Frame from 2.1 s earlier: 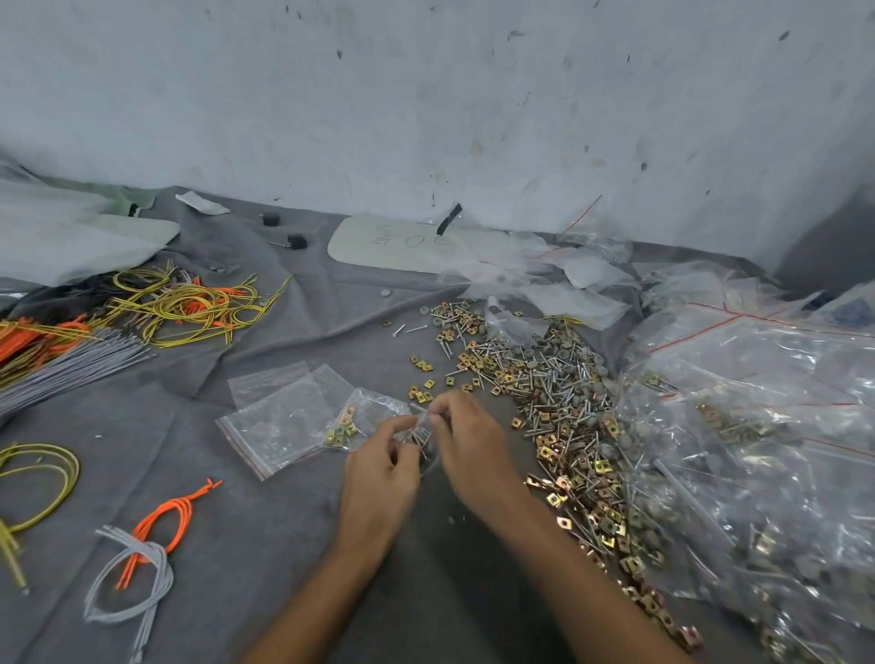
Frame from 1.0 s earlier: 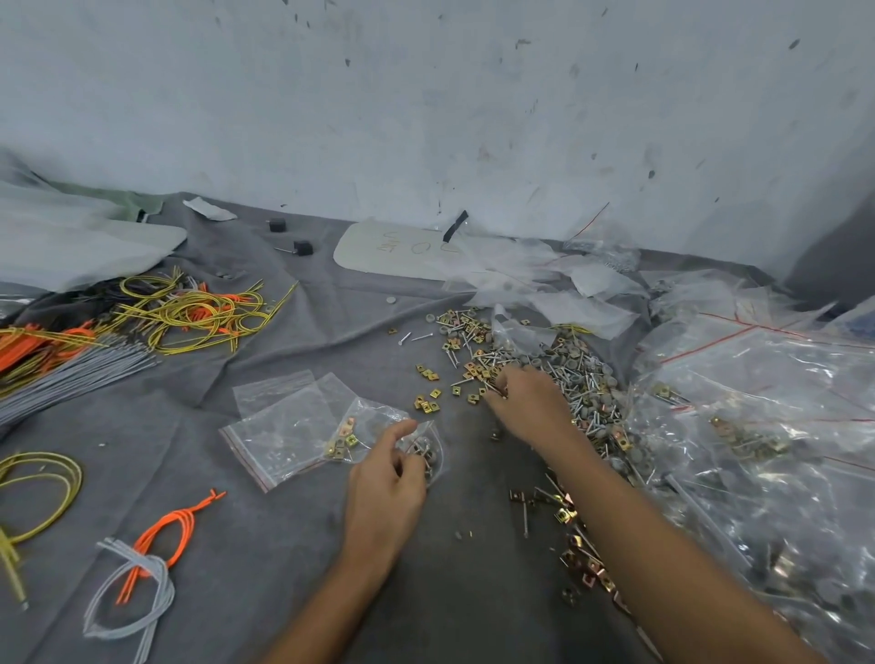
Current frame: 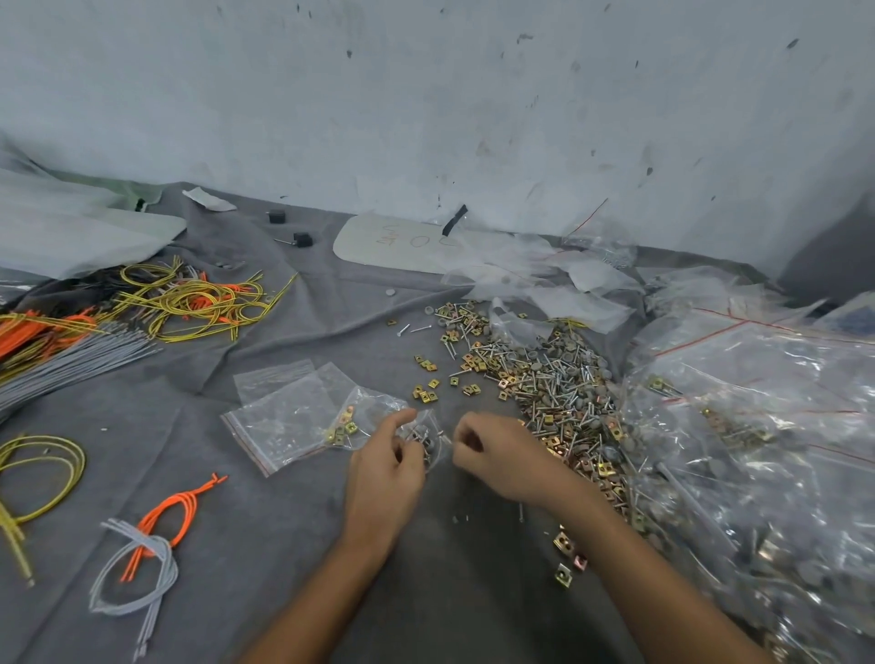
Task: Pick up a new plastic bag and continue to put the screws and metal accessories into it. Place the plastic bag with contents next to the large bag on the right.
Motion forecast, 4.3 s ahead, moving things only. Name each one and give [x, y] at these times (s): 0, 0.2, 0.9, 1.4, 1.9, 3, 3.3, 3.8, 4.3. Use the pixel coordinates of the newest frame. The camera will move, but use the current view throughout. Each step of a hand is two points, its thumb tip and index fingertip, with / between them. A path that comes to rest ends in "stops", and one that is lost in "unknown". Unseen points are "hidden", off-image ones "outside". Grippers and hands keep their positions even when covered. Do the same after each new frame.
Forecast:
clear zip bag with screws and clips: [387, 426] [383, 424] [417, 465] [466, 462] [454, 513] [500, 561] [574, 571] [794, 485] [788, 520]
left hand: [411, 445]/[418, 408] [413, 444]/[419, 408] [422, 474]/[407, 436] [446, 452]/[448, 441] [432, 449]/[439, 452] [454, 472]/[449, 455] [509, 501]/[501, 467] [333, 454]/[346, 442] [292, 438]/[287, 448]
right hand: [451, 449]/[459, 452] [435, 439]/[444, 446] [443, 407]/[432, 401] [499, 384]/[484, 385] [451, 450]/[453, 438] [510, 593]/[492, 529] [599, 539]/[581, 553] [764, 500]/[759, 474] [756, 485]/[755, 485]

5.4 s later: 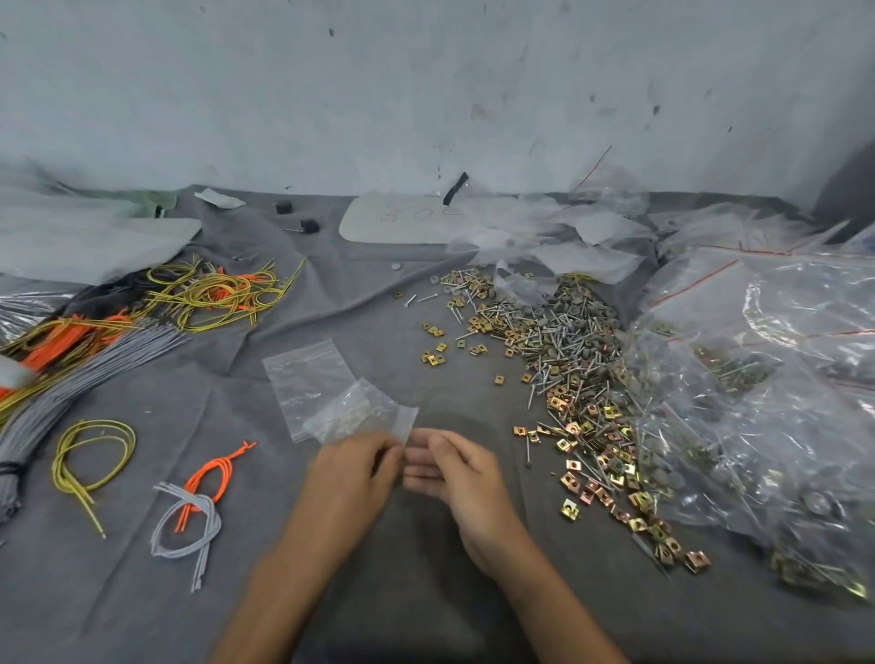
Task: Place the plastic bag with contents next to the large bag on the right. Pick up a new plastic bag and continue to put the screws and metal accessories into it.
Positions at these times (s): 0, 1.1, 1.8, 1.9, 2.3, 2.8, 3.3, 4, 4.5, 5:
clear zip bag with red seal: [360, 416] [370, 422] [371, 396] [369, 398] [369, 404] stops
left hand: [401, 447]/[405, 455] [369, 436]/[387, 420] [405, 416]/[416, 398] [402, 417]/[413, 399] [406, 417]/[415, 399] [400, 425]/[415, 400] stops
right hand: [432, 438]/[406, 437] [413, 476]/[387, 454] [476, 350]/[474, 354] [475, 355]/[476, 356] [470, 385]/[462, 377] [423, 424]/[420, 413] [458, 410]/[455, 397] [489, 401]/[490, 404] [449, 412]/[447, 410] [412, 435]/[417, 432]

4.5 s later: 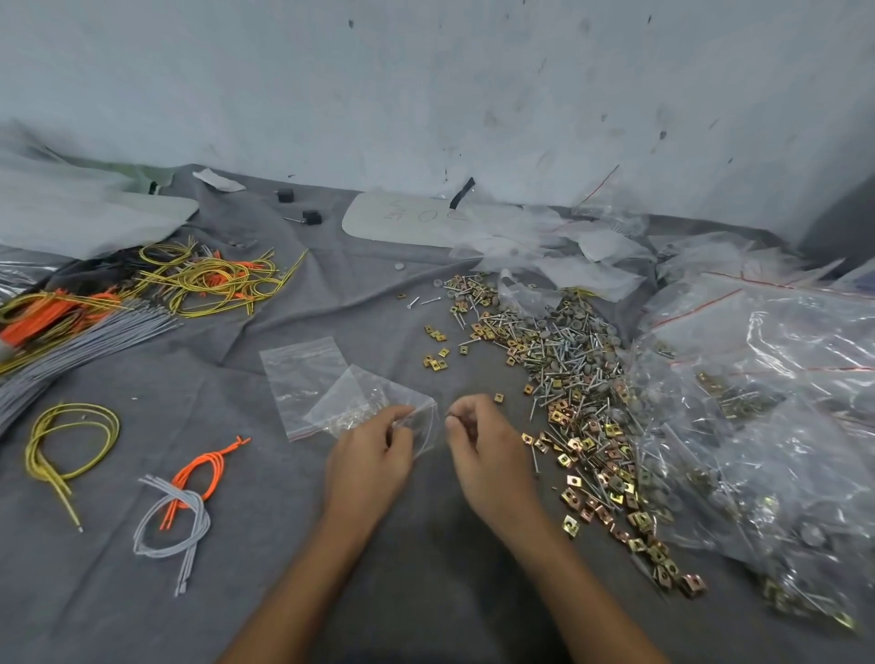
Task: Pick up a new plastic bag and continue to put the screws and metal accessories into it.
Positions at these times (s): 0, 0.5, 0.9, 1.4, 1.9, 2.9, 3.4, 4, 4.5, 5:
right hand: [453, 419]/[452, 417] [414, 441]/[420, 438] [444, 355]/[443, 355] [455, 386]/[452, 383] [485, 423]/[471, 419] [430, 427]/[429, 415] [428, 434]/[419, 425] [448, 392]/[446, 391] [422, 429]/[412, 412] [549, 407]/[536, 387]

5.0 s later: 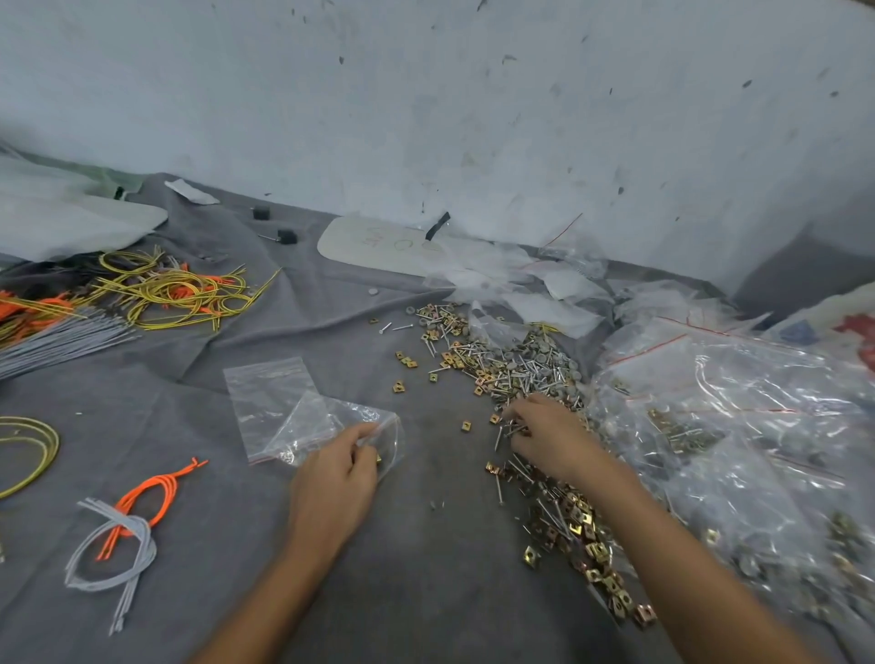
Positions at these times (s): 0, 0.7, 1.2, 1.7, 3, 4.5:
right hand: [514, 437]/[502, 417] [518, 385]/[514, 370] [481, 431]/[465, 421] [476, 419]/[477, 428] [448, 420]/[453, 428] [378, 443]/[380, 433]

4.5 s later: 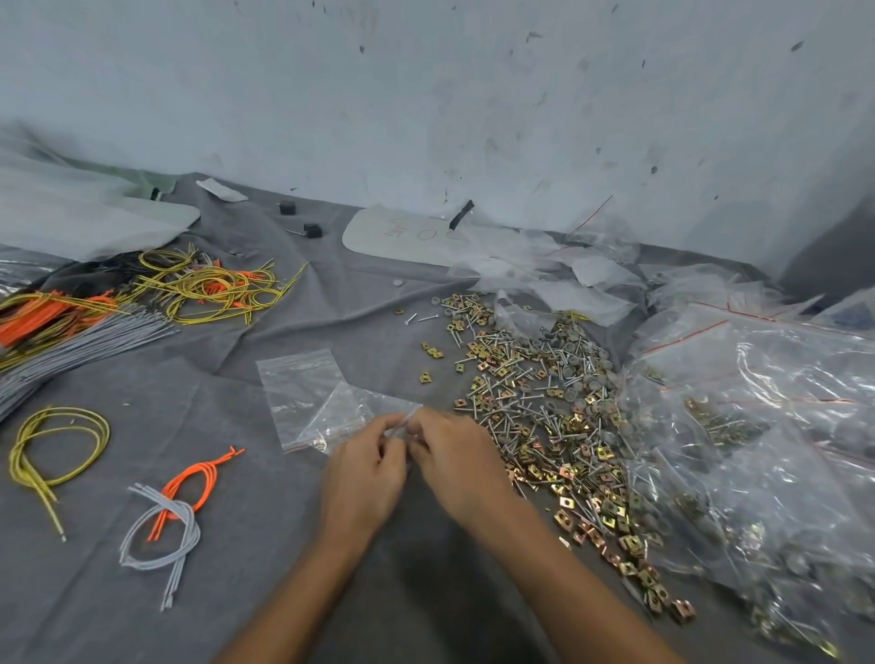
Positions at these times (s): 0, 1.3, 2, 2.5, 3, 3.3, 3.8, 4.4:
right hand: [407, 433]/[408, 423] [496, 433]/[494, 432] [475, 431]/[478, 436] [477, 436]/[473, 436] [472, 465]/[484, 454] [468, 466]/[479, 451] [471, 446]/[476, 431] [434, 419]/[427, 414]

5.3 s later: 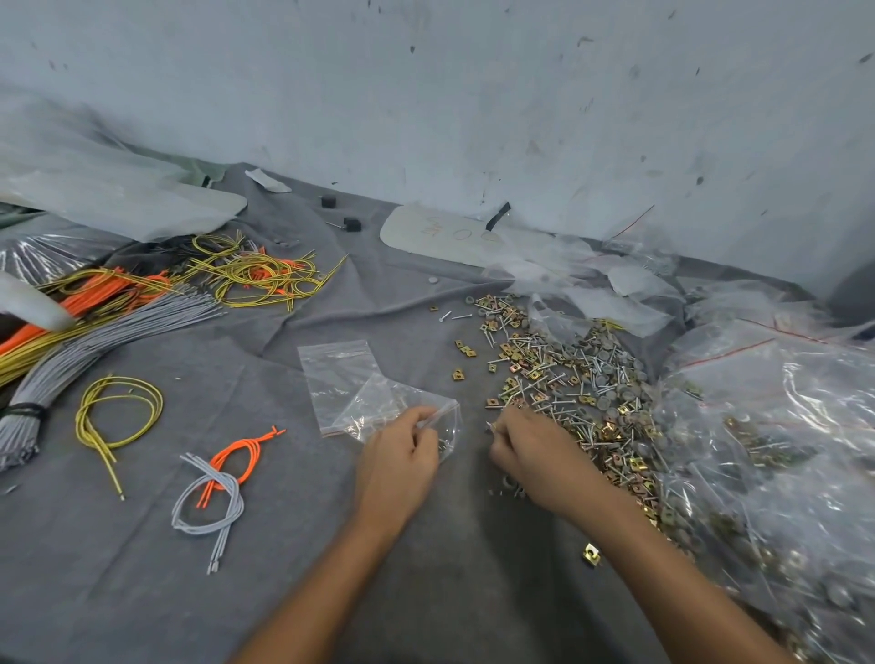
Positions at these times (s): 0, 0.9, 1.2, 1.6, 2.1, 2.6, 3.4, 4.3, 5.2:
clear zip bag with red seal: [395, 415] [392, 414] [397, 415] [407, 412] [410, 421] [412, 421] [410, 418] [402, 411] [393, 410]
left hand: [425, 430]/[441, 414] [424, 429]/[439, 409] [422, 429]/[438, 407] [412, 422]/[419, 383] [481, 475]/[482, 430] [478, 449]/[454, 409] [454, 441]/[452, 408] [445, 433]/[442, 396] [426, 419]/[435, 393]
right hand: [493, 437]/[504, 441] [452, 431]/[448, 420] [473, 422]/[465, 416] [558, 457]/[559, 446] [527, 438]/[520, 429] [511, 430]/[511, 426] [502, 321]/[489, 321] [486, 311]/[484, 307] [459, 408]/[466, 413]

